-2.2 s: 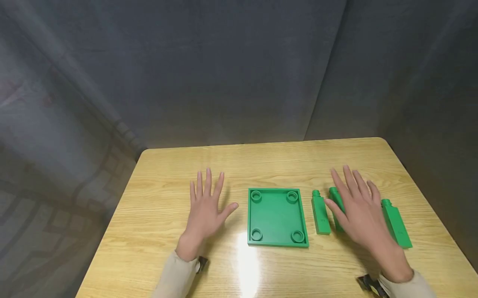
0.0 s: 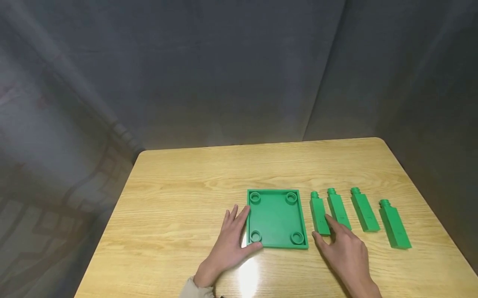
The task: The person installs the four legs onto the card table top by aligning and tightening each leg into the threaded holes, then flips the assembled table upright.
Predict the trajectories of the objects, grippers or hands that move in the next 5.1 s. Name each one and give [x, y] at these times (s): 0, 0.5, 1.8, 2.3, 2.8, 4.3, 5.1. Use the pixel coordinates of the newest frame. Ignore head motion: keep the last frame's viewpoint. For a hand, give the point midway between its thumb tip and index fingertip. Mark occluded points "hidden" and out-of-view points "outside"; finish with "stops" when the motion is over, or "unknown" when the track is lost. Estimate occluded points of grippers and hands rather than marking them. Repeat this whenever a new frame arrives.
green plastic table leg: [319, 214] [321, 214] [322, 199] [286, 185] [263, 180] [254, 190] [254, 189]
right hand: [326, 227] [336, 224] [339, 196] [297, 174] [267, 171] [253, 183] [257, 185]

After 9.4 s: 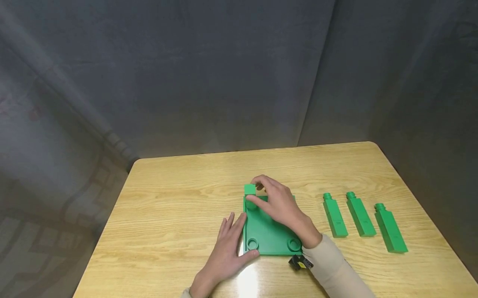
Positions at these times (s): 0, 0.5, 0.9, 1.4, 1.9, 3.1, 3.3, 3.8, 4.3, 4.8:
right hand: [252, 193] [250, 187] [252, 191] [252, 192] [253, 192] [282, 185] [299, 193] [333, 205] [343, 209] [342, 213]

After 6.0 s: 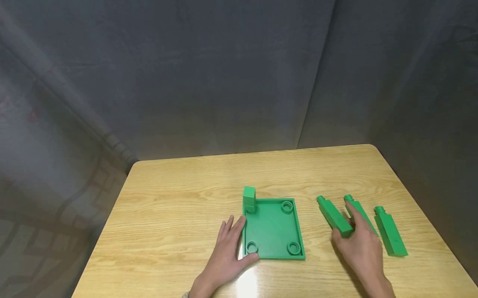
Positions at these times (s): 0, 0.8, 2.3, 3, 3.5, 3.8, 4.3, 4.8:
green plastic table leg: [335, 217] [341, 215] [301, 192] [293, 193] [289, 196] stops
right hand: [348, 218] [355, 215] [311, 181] [301, 183] [292, 189] stops

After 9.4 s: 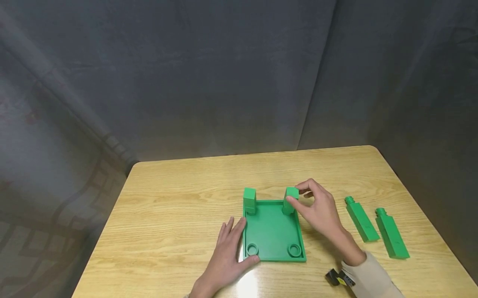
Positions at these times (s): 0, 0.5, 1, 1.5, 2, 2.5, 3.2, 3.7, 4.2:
right hand: [297, 196] [309, 189] [343, 209] [378, 219] [383, 226] [377, 228] [379, 232] [387, 227] [389, 227]

